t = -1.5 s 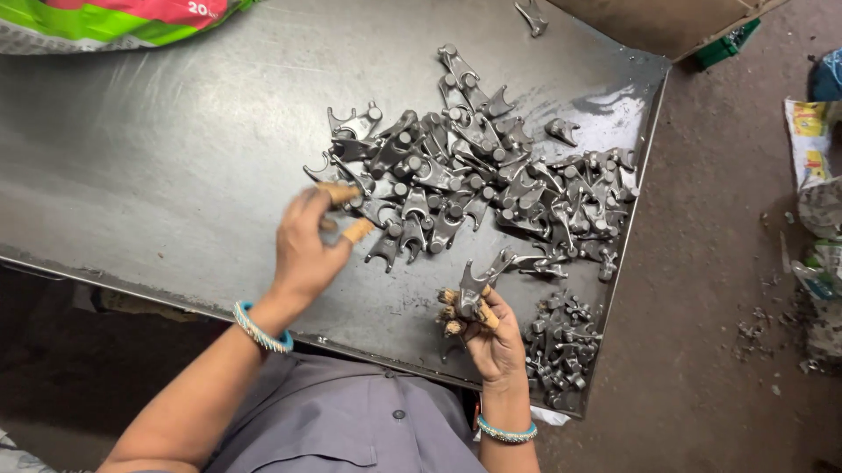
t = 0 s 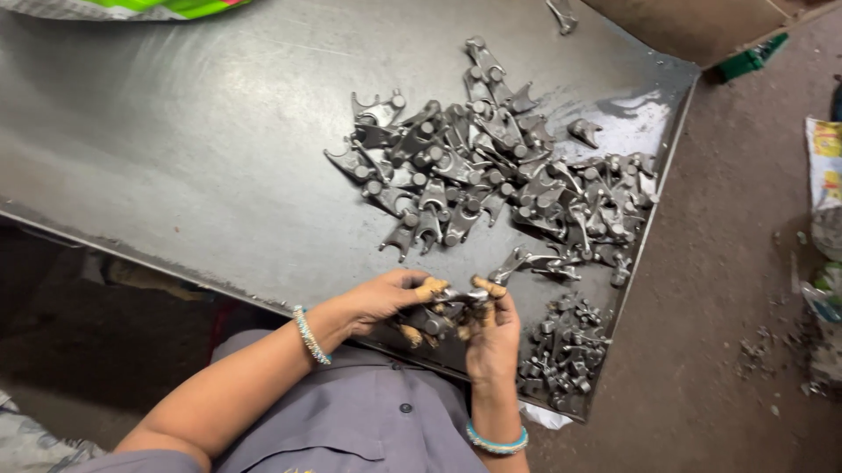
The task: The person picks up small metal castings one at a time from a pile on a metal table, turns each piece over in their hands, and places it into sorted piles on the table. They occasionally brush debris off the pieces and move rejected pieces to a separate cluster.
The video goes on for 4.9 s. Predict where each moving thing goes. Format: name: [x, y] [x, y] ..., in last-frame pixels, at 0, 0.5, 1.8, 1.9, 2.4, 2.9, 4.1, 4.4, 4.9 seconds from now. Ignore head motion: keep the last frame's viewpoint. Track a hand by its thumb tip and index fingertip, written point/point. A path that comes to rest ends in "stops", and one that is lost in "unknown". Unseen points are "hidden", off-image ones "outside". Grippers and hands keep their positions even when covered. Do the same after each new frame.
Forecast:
gray metal fork casting: [463, 298] [399, 289] [402, 272] [391, 264] [385, 256] [408, 271] hidden hidden hidden
gray metal fork casting: [542, 263] [542, 263] [537, 262] [533, 263] [499, 269] [475, 275] hidden hidden hidden
left hand: [439, 284]/[451, 289] [401, 242]/[417, 269] [395, 232]/[425, 248] [379, 223]/[409, 237] [373, 217]/[403, 229] [411, 240]/[428, 239] [344, 12]/outside outside outside
right hand: [481, 298]/[481, 282] [487, 279]/[533, 267] [504, 263]/[537, 248] [500, 264]/[526, 251] [511, 292]/[517, 272] [496, 279]/[479, 274] [449, 236]/[474, 206] [447, 230]/[475, 195] [447, 228]/[476, 190]

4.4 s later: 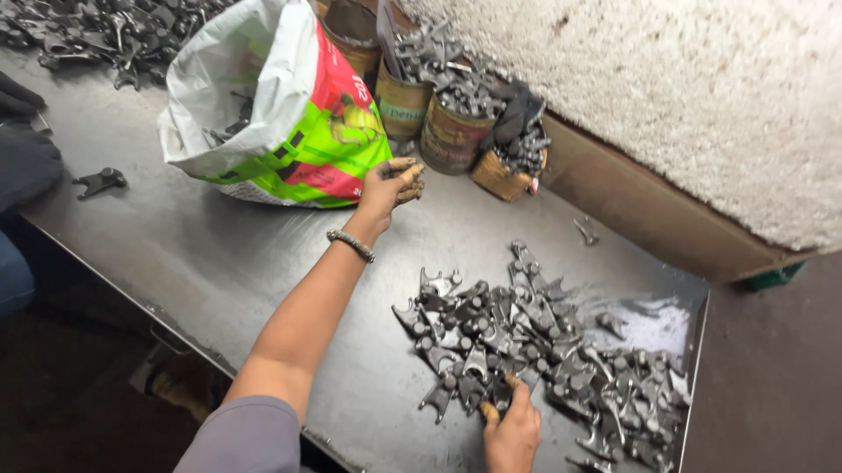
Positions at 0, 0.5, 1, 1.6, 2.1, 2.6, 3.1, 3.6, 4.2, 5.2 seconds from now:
gray metal fork casting: hidden hidden hidden hidden hidden [403, 266] [433, 378] [447, 388] [439, 394] [421, 431]
gray metal fork casting: hidden hidden hidden hidden hidden hidden [469, 411] [473, 425] [461, 441] outside
left hand: [419, 167]/[415, 158] [418, 143]/[418, 133] [416, 153]/[411, 155] [490, 367]/[495, 349] [439, 94]/[443, 86] [408, 247]/[414, 243] [413, 364]/[419, 351] [418, 381]/[427, 371] [412, 388]/[421, 377] [402, 416]/[409, 406]
right hand: [482, 400]/[512, 370] [482, 398]/[512, 366] [493, 390]/[517, 362] [487, 383]/[504, 362] [493, 382]/[504, 367] [471, 359]/[470, 349] [457, 418]/[459, 392] [461, 429]/[467, 403] [452, 452]/[469, 412] outside

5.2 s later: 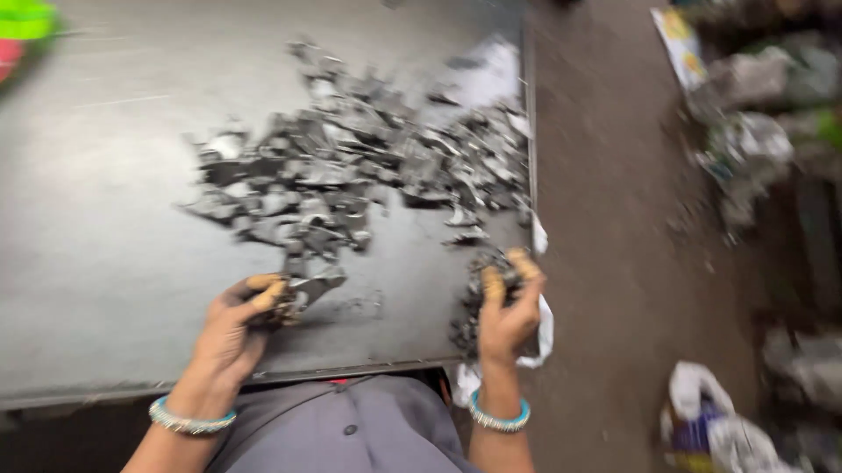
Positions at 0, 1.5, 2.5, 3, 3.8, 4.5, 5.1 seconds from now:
gray metal fork casting: [305, 292] [291, 270] [312, 264] [309, 268] hidden hidden hidden
gray metal fork casting: hidden hidden hidden hidden [376, 289] [408, 298] [491, 265]
left hand: [275, 292]/[280, 278] [294, 314]/[300, 301] [300, 287]/[287, 247] [305, 285]/[290, 257] [339, 284]/[344, 278] [358, 297]/[359, 295] [307, 264]/[302, 243]
right hand: [492, 273]/[514, 261] [560, 369]/[576, 370] [359, 274]/[348, 265] [335, 252]/[309, 223] [404, 294]/[408, 257] [420, 312]/[423, 293] [489, 271]/[503, 253]

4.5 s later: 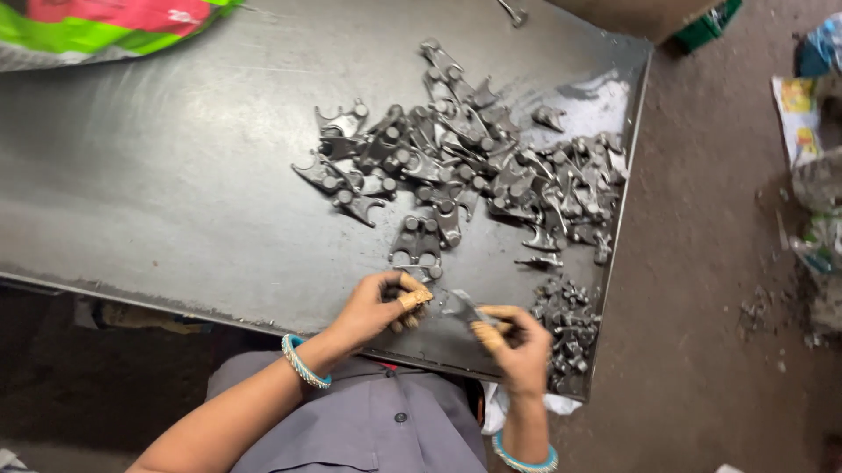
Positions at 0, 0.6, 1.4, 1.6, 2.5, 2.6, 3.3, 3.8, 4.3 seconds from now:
gray metal fork casting: [467, 310] [559, 300] hidden hidden hidden hidden hidden hidden hidden
gray metal fork casting: [418, 271] [418, 271] [463, 283] [458, 283] [441, 290] [434, 291] [343, 246] [334, 239] hidden
gray metal fork casting: [408, 236] [408, 236] [407, 272] [406, 271] [404, 289] [403, 292] hidden hidden hidden
gray metal fork casting: hidden hidden hidden hidden [412, 258] [412, 258] [413, 262] [533, 308] hidden
left hand: [423, 296]/[423, 295] [385, 253]/[386, 232] [400, 273]/[404, 247] [396, 281]/[399, 258] [414, 286]/[425, 280] [416, 285]/[425, 280] [321, 235]/[340, 227] [315, 224]/[337, 214] outside
right hand: [477, 327]/[483, 309] [555, 305]/[574, 291] [490, 286]/[475, 280] [486, 286]/[469, 281] [440, 309]/[467, 294] [432, 310]/[460, 294] [396, 275]/[414, 248] [531, 318]/[547, 304] [627, 392]/[643, 392]

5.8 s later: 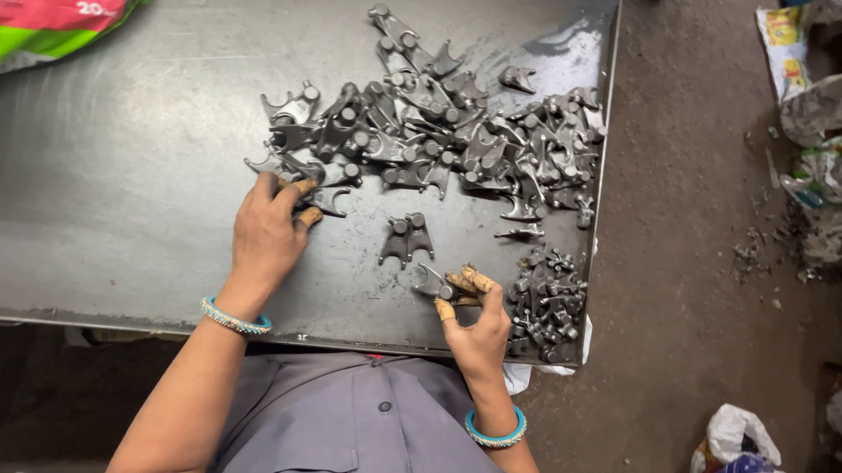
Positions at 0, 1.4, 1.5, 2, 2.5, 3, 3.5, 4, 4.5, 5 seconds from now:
gray metal fork casting: [418, 236] [410, 283] [412, 290] [401, 283] [375, 287] [345, 284] outside hidden hidden hidden
gray metal fork casting: [325, 201] [330, 197] [335, 198] [363, 252] [374, 232] [379, 224] [382, 218] [392, 225] [402, 268] [400, 263]
left hand: [307, 215]/[305, 188] [321, 212]/[317, 187] [325, 213]/[321, 189] [383, 262]/[373, 239] [389, 269]/[390, 260] [367, 257]/[367, 250] outside [286, 111]/[275, 101] [371, 255]/[380, 251] [376, 258]/[381, 261]
right hand: [441, 300]/[469, 275] [434, 285]/[450, 254] [437, 302]/[451, 266] [430, 300]/[448, 276] [420, 296]/[437, 278] [404, 291]/[419, 269] [398, 229]/[405, 194] [409, 238]/[417, 215] [426, 278]/[441, 244] [432, 272]/[425, 263]

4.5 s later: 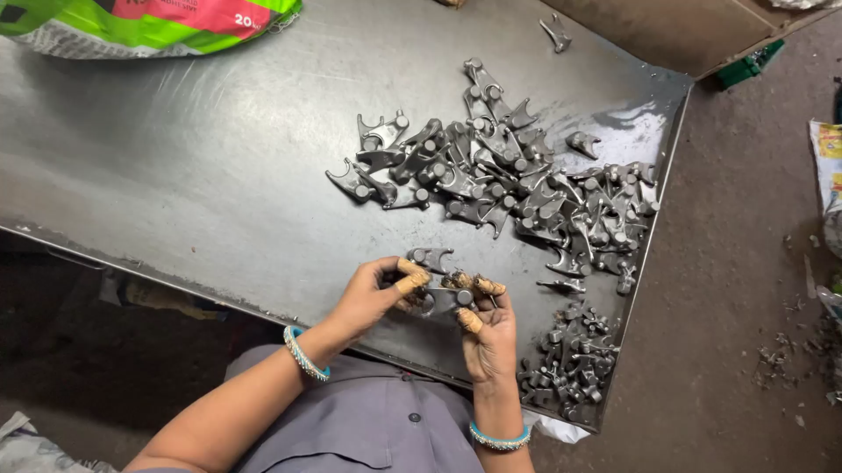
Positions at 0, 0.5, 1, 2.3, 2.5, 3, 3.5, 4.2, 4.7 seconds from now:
gray metal fork casting: [432, 259] [432, 259] [432, 259] [432, 259] [432, 259] [432, 259] [432, 259] [483, 296] [418, 297]
gray metal fork casting: hidden hidden hidden [478, 309] [488, 310] [476, 299] [393, 296] [400, 295] [403, 314]
gray metal fork casting: hidden hidden hidden [405, 263] [422, 263] [408, 307] [390, 311] [396, 314] [403, 322]
left hand: [418, 279]/[426, 277] [421, 283]/[424, 286] [413, 272]/[420, 262] [432, 271]/[425, 255] [401, 258]/[406, 258] [412, 277]/[424, 276] [400, 274]/[415, 272] [417, 304]/[423, 285] [400, 266]/[435, 289]
right hand: [463, 311]/[483, 282] [467, 307]/[460, 297] [440, 313]/[448, 292] [496, 316]/[501, 286] [507, 319]/[502, 303] [504, 309]/[494, 307] [444, 292]/[450, 268] [491, 313]/[494, 296] [457, 320]/[461, 299]

